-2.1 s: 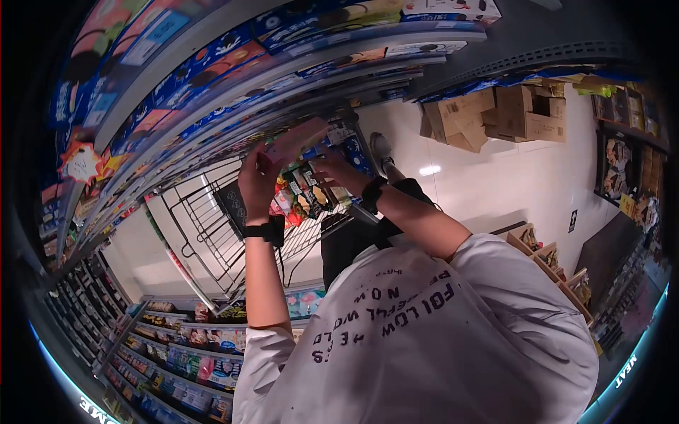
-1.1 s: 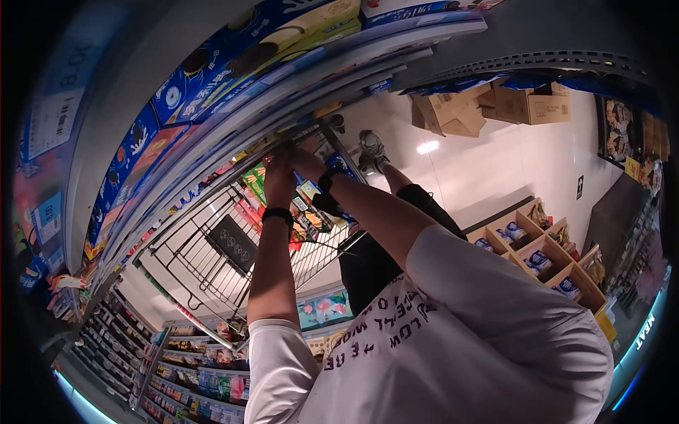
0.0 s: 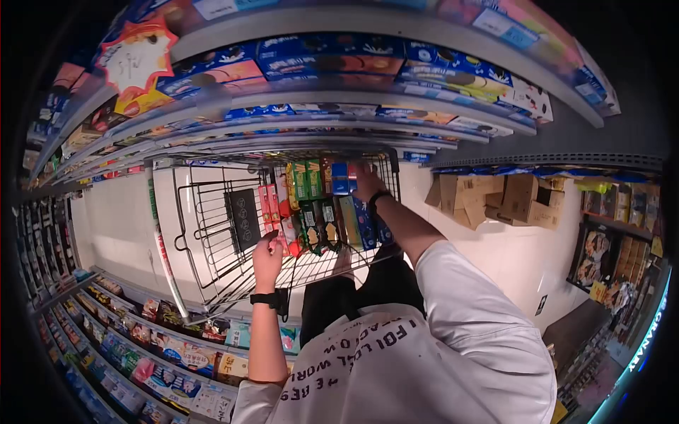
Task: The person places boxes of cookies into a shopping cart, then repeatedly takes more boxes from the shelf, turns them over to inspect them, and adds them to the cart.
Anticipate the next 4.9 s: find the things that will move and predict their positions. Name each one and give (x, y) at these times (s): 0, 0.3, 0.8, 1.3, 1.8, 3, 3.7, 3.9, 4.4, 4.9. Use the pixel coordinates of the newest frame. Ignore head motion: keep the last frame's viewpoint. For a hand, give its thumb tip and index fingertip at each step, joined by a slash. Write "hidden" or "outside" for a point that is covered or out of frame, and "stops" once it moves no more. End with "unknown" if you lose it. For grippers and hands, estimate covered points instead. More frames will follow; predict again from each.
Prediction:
blue, pink and green Oreo box: (331, 47) (331, 47) (331, 47) outside (218, 8) (329, 180) (332, 139) (349, 120) (289, 185) (283, 207)
blue, pink and green Oreo box: (331, 67) (331, 67) (331, 67) (274, 24) (222, 34) (340, 204) (279, 202) (279, 208) (296, 226) (291, 246)
left hand: (278, 243)/(274, 232) (251, 226)/(250, 212) (92, 87)/(80, 43) unknown
right hand: (355, 190)/(353, 163) (350, 206)/(352, 185) (473, 89)/(457, 61) unknown

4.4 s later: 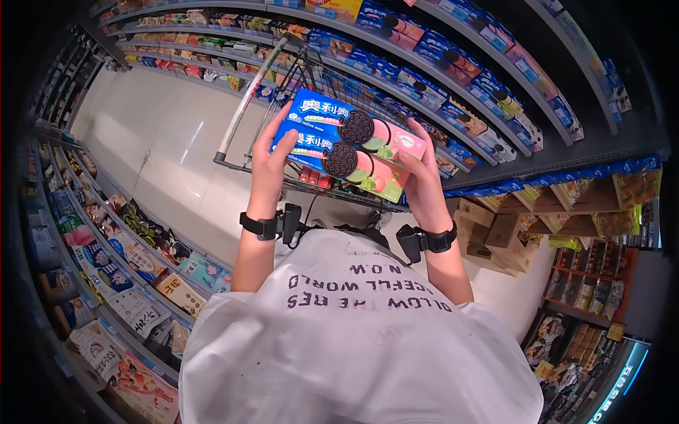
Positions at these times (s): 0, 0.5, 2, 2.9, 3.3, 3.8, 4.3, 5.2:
blue, pink and green Oreo box: (359, 125) (358, 133) (370, 152) (357, 143) (358, 145) (352, 146) (356, 153) (372, 154)
blue, pink and green Oreo box: (342, 161) (341, 170) (363, 191) (353, 183) (352, 181) (349, 182) (354, 188) (365, 191)
left hand: (294, 131)/(293, 108) (286, 137)/(283, 113) (314, 168)/(303, 135) (291, 149)/(308, 141) (287, 148)/(285, 129) (279, 149)/(277, 121) (291, 148)/(286, 127) (322, 158)/(310, 124)
right hand: (403, 152)/(409, 124) (403, 161)/(410, 129) (440, 156)/(413, 146) (427, 162)/(422, 130) (423, 158)/(416, 131) (417, 156)/(412, 133) (417, 163)/(419, 135) (425, 167)/(408, 157)

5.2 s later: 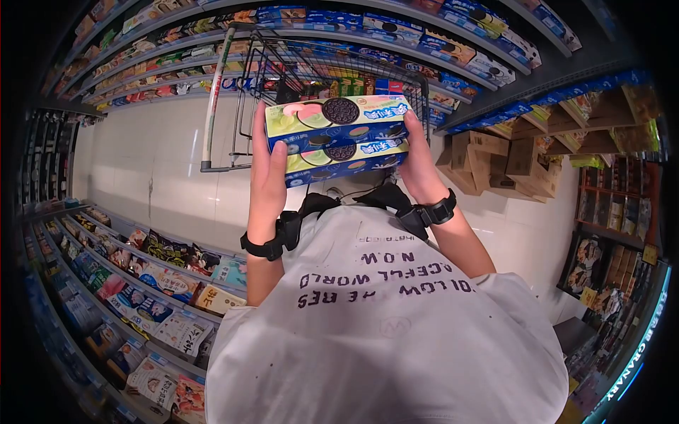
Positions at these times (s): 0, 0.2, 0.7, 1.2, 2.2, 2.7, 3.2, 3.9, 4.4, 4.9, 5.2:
blue, pink and green Oreo box: (337, 117) (341, 113) (338, 103) (342, 115) (381, 105) (372, 121) (365, 107) (317, 88) (309, 93) (310, 89) (315, 107)
blue, pink and green Oreo box: (344, 159) (342, 157) (344, 154) (347, 158) (345, 164) (275, 134) (294, 103) (304, 143) (301, 140) stops
left hand: (282, 140)/(263, 108) (270, 132)/(271, 109) (254, 131)/(264, 116) (269, 141)/(252, 100) (314, 180)/(309, 124) (242, 152)/(252, 153) (296, 122)/(288, 116) (307, 158)/(294, 155) (312, 153)/(297, 149) (310, 150)/(294, 150) (307, 154)/(300, 151)
right hand: (407, 112)/(388, 105) (416, 112)/(402, 97) (414, 108)/(406, 84) (420, 116)/(409, 84) (431, 115)/(411, 112) (409, 111)/(408, 118) (386, 97)/(395, 109) (319, 70)/(330, 71) (308, 77)/(322, 75) (312, 80)/(324, 71) (316, 102)/(322, 88)

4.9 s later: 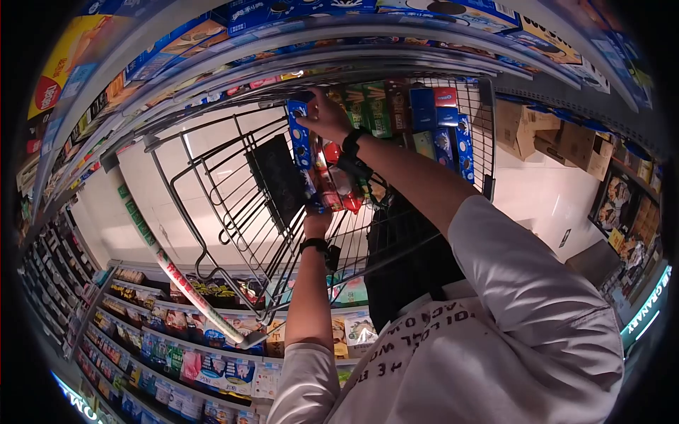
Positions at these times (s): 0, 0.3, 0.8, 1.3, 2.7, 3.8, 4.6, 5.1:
blue, pink and green Oreo box: (300, 135) (322, 172) (320, 179) (320, 180) (326, 193) stops
wire shopping cart: (313, 185) (313, 185) (313, 185) (313, 185) (313, 185) (359, 226) (539, 379) (539, 379)
left hand: (331, 205)/(309, 201) (328, 206)/(316, 197) (327, 209)/(312, 200) (326, 212)/(319, 206) (233, 291)/(222, 277) (220, 293)/(181, 284) unknown
right hand: (298, 121)/(311, 90) (322, 164)/(322, 133) (329, 190)/(330, 160) (322, 192)/(328, 169) (314, 173)/(307, 153) (498, 212)/(490, 201) unknown

